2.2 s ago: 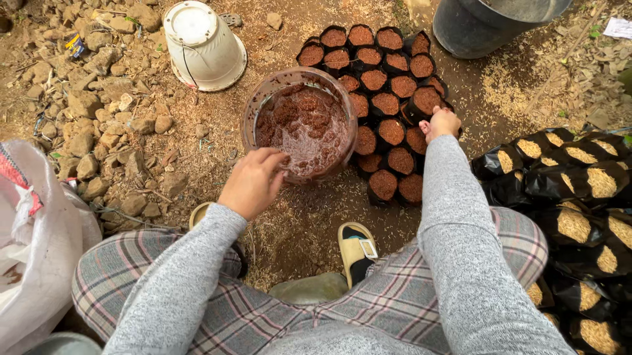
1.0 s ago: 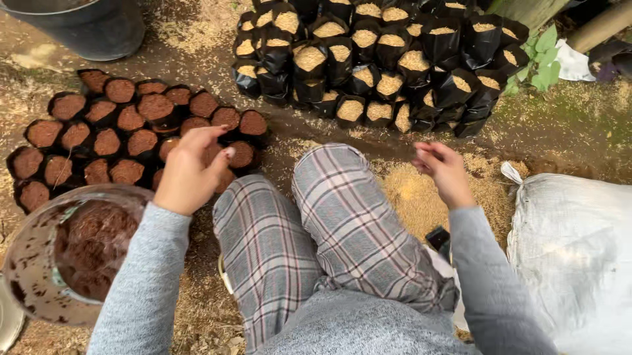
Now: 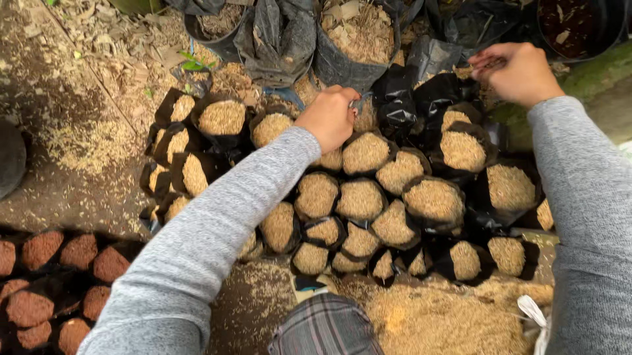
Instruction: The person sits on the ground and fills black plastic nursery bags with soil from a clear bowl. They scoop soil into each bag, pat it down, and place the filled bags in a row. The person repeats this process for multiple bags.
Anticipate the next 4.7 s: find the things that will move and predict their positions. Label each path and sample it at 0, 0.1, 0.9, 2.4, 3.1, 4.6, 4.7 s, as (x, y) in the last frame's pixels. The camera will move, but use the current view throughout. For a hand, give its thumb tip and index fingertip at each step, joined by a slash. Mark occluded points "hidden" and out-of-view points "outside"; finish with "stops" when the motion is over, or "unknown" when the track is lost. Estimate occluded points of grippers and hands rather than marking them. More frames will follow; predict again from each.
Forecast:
black nursery bag of rice husks: (397, 104) (397, 104) (397, 104) (418, 119) (436, 99) (440, 87) (415, 110)
small black nursery bag of rice husks: (363, 118) (363, 118) (363, 118) hidden (405, 131) (389, 116) (381, 115)
left hand: (348, 114)/(354, 101) (353, 108)/(358, 96) (369, 105)/(364, 109) (392, 151)/(401, 95) (394, 144)/(399, 112) (371, 116)/(380, 92) (378, 110)/(374, 91)
right hand: (481, 73)/(474, 62) (467, 74)/(461, 63) (413, 85)/(407, 76) (439, 99)/(424, 93) (461, 83)/(464, 84) (467, 75)/(465, 77) (431, 94)/(431, 92)

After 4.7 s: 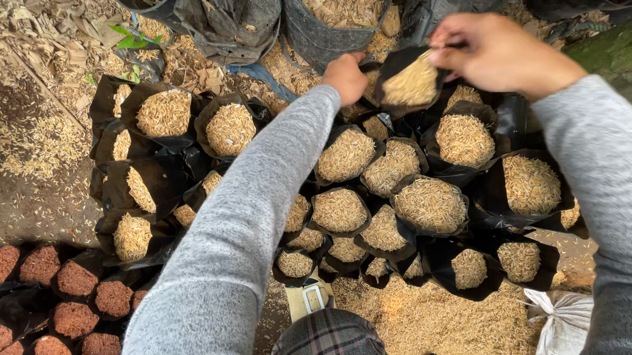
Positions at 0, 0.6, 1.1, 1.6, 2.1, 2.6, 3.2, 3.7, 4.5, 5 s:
black nursery bag of rice husks: (410, 81) (443, 62) (449, 64) (451, 65) (473, 67) (474, 64) (465, 68) (473, 71) (480, 55) (474, 68)
small black nursery bag of rice husks: (372, 85) (386, 81) (404, 98) (394, 90) (380, 81) stops
left hand: (369, 78)/(364, 54) (382, 75)/(375, 56) (410, 66)/(404, 59) (435, 70)/(406, 56) (480, 60)/(411, 10) (457, 70)/(413, 18) (450, 76)/(409, 21) (449, 79)/(404, 23) (435, 77)/outside (426, 95)/(471, 24)
right hand: (432, 57)/(432, 54) (464, 35)/(460, 11) (448, 34)/(456, 17) (456, 38)/(458, 25) (476, 40)/(477, 26) (513, 19)/(513, 26) (476, 44)/(486, 42) (467, 70)/(481, 54) (485, 84)/(507, 59) (480, 94)/(488, 62)

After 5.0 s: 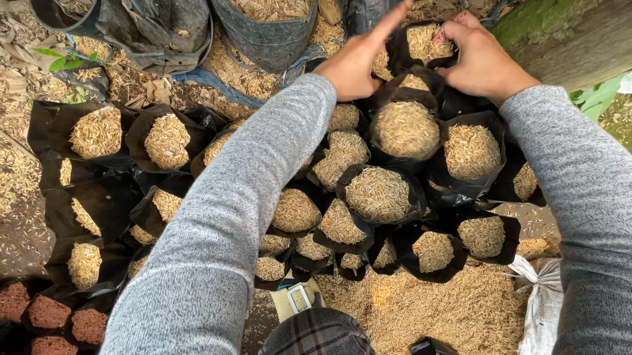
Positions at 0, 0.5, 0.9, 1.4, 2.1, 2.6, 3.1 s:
black nursery bag of rice husks: (427, 45) (425, 52) (414, 53) (424, 59) (411, 59) stops
wide black nursery bag of rice husks: (472, 155) (472, 155) (472, 155) (465, 171) (455, 160) stops
crumpled black nursery bag of rice husks: (458, 103) (458, 103) (458, 103) (458, 103) (450, 102) (449, 105) (446, 96)
left hand: (381, 79)/(410, 2) (369, 77)/(379, 45) (389, 45)/(395, 24) (430, 57)/(428, 45) (427, 114)/(418, 65) (419, 118)/(414, 71) (409, 125)/(409, 73)
right hand: (436, 72)/(439, 38) (437, 70)/(441, 49) (441, 78)/(437, 53) (467, 206)/(464, 183) (438, 103)/(462, 73) (427, 116)/(441, 88) (455, 116)/(438, 93)

